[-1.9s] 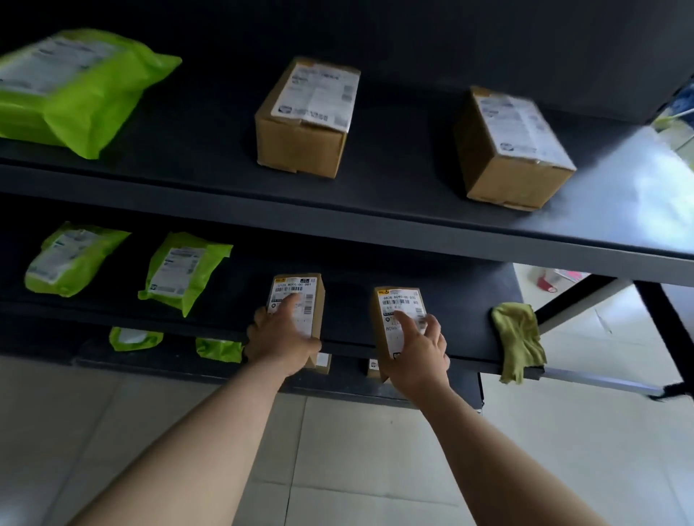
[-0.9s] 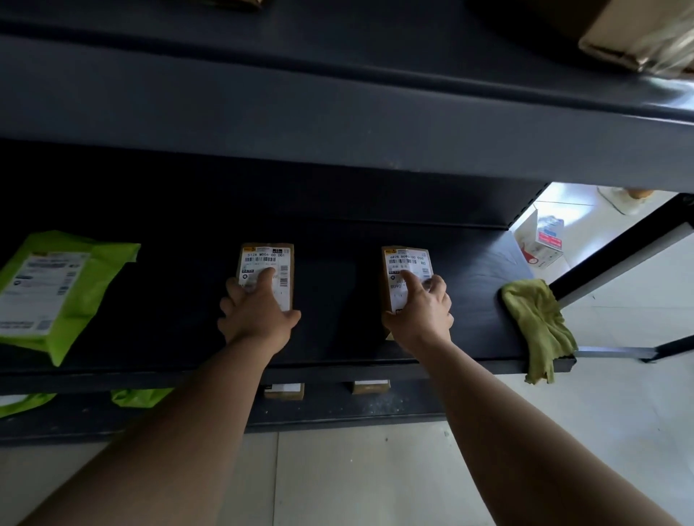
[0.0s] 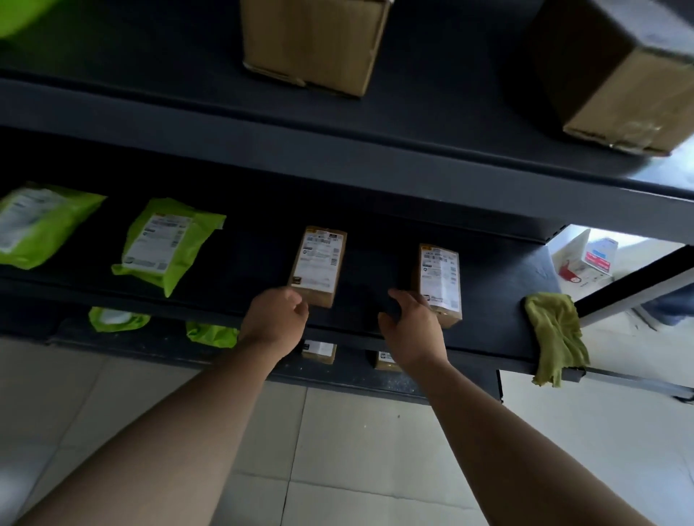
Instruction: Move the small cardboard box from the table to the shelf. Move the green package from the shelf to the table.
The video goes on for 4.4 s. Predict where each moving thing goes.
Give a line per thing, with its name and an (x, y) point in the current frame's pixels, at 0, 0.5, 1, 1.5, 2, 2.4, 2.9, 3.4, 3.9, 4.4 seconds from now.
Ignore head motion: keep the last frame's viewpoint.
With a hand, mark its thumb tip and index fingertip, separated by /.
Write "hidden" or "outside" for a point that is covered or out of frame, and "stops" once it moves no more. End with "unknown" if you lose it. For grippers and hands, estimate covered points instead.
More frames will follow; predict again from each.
small green plastic package: (117, 319) (117, 319) (117, 319) (117, 319) (116, 310) (123, 320) (125, 319) (126, 326) stops
larger green plastic package: (211, 334) (211, 334) (211, 334) (211, 334) (211, 334) (211, 334) (201, 319) (207, 322) (206, 323) (194, 325)
left hand: (301, 299)/(298, 296) (161, 359)/(167, 355) outside (26, 355)/(32, 349) (89, 328)/(88, 317) (110, 323)/(99, 327) (144, 328)/(121, 309) (143, 337)/(120, 312) stops
right hand: (382, 311)/(390, 286) (261, 344)/(262, 320) (123, 371)/(125, 362) (119, 349)/(122, 341) (144, 319)/(142, 303) (152, 327)/(147, 314) (191, 323)/(210, 299) (201, 330)/(210, 307) (212, 326)/(207, 304) (184, 327)/(205, 312)

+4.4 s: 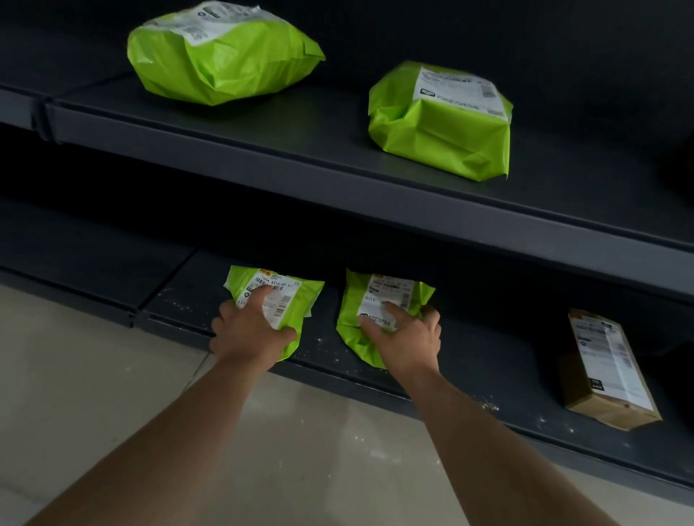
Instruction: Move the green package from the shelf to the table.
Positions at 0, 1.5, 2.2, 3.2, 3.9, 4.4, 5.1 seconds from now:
small green plastic package: (271, 308) (312, 384) hidden hidden hidden hidden hidden
larger green plastic package: (385, 316) (506, 485) hidden hidden hidden hidden hidden
left hand: (292, 329)/(265, 285) (369, 458)/(305, 307) unknown
right hand: (364, 317)/(386, 301) (580, 459)/(587, 330) unknown

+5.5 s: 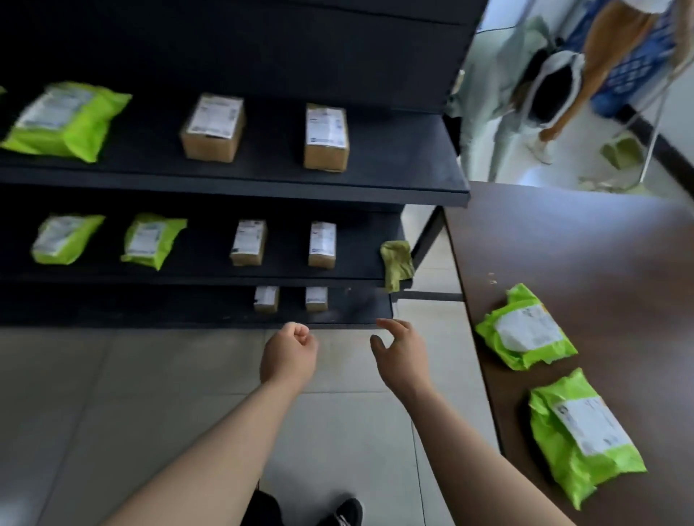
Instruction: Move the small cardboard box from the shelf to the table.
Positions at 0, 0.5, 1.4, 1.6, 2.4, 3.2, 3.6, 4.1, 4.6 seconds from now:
small flat cardboard box with label: (266, 298) (266, 298) (265, 293) (266, 291) (262, 308) (276, 310) (373, 323) (639, 523) outside
small flat cardboard box with label: (317, 298) (317, 298) (317, 298) (317, 298) (310, 302) (343, 319) (493, 395) outside outside
left hand: (308, 334)/(308, 332) (238, 312)/(237, 311) (273, 307)/(261, 292) (278, 306)/(265, 289) (273, 325)/(261, 307) (283, 333)/(271, 301) (381, 367)/(371, 310) outside/(643, 509) outside
right hand: (374, 336)/(376, 319) (290, 322)/(294, 314) (307, 313)/(310, 304) (309, 306)/(314, 296) (297, 314)/(305, 299) (320, 342)/(333, 312) (451, 430)/(488, 389) outside outside

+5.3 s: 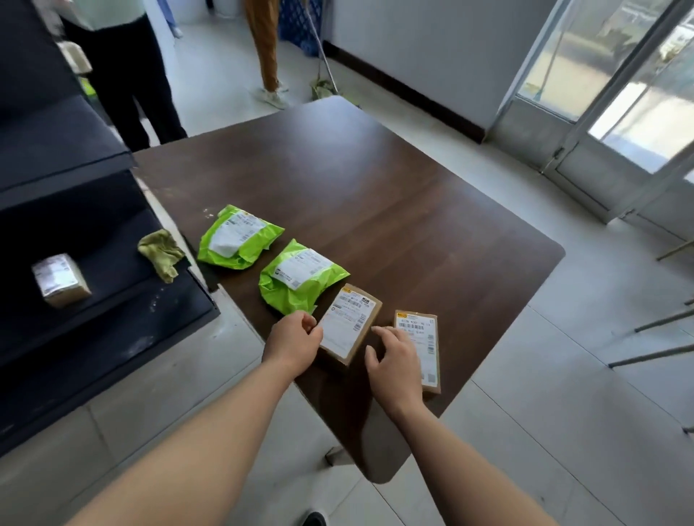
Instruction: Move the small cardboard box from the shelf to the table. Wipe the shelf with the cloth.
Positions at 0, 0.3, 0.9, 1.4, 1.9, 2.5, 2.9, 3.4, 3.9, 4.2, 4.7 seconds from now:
yellow-green cloth: (162, 253) (162, 253) (162, 253) (162, 253) (162, 253) (166, 253) (141, 294) (21, 373) outside outside outside
left hand: (318, 324)/(314, 322) (224, 327)/(226, 328) (32, 333)/(39, 334) (52, 295)/(58, 297) (104, 298)/(98, 289) (103, 306)/(100, 292) (84, 332)/(83, 325) outside outside outside outside
right hand: (367, 345)/(371, 325) (290, 326)/(285, 317) (127, 306)/(125, 304) (115, 275)/(114, 274) (152, 274)/(144, 263) (169, 277)/(162, 269) (146, 291)/(137, 286) (22, 344)/(14, 343) outside outside outside

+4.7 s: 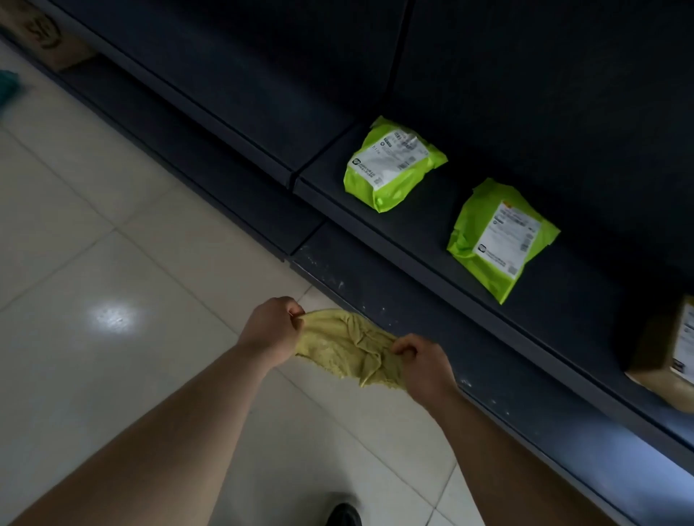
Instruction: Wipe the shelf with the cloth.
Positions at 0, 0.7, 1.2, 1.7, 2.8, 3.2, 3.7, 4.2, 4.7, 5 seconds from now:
yellow-green cloth: (349, 347) (347, 281) (350, 257) (322, 247) (383, 296) (374, 273) (362, 235) (387, 227) (414, 272) (389, 285)
left hand: (299, 314)/(302, 315) (321, 280)/(325, 277) (285, 260)/(294, 242) (276, 255)/(289, 240) (319, 269)/(322, 253) (319, 259)/(323, 243) (324, 243)/(331, 228) (341, 242)/(342, 228) (346, 261)/(351, 246) (349, 275)/(353, 258)
right hand: (413, 355)/(391, 355) (352, 279)/(371, 269) (352, 259)/(360, 241) (317, 250)/(311, 229) (384, 300)/(374, 287) (357, 275)/(358, 257) (355, 245)/(344, 226) (375, 236)/(378, 213) (395, 274)/(405, 253) (376, 290)/(379, 269)

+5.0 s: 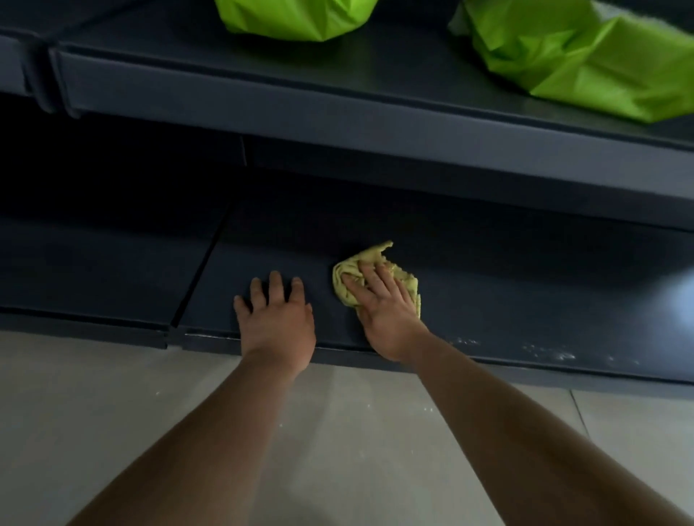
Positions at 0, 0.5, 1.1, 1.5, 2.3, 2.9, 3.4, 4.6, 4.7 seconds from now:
yellow-green cloth: (375, 282) (412, 304) (542, 318) (502, 290) (567, 314) (533, 273) (574, 297) (626, 316) (635, 315)
left hand: (306, 301)/(296, 273) (319, 315)/(311, 284) (395, 318)/(398, 288) (416, 301)/(411, 273) (481, 307)/(467, 285) (489, 300)/(472, 276) (492, 299)/(472, 273) (549, 316)/(545, 289) (565, 316)/(560, 300)
right hand: (360, 302)/(346, 268) (386, 322)/(383, 284) (517, 327)/(515, 295) (476, 300)/(474, 267) (543, 326)/(538, 293) (509, 282)/(503, 256) (544, 302)/(546, 274) (594, 319)/(593, 292) (605, 326)/(602, 296)

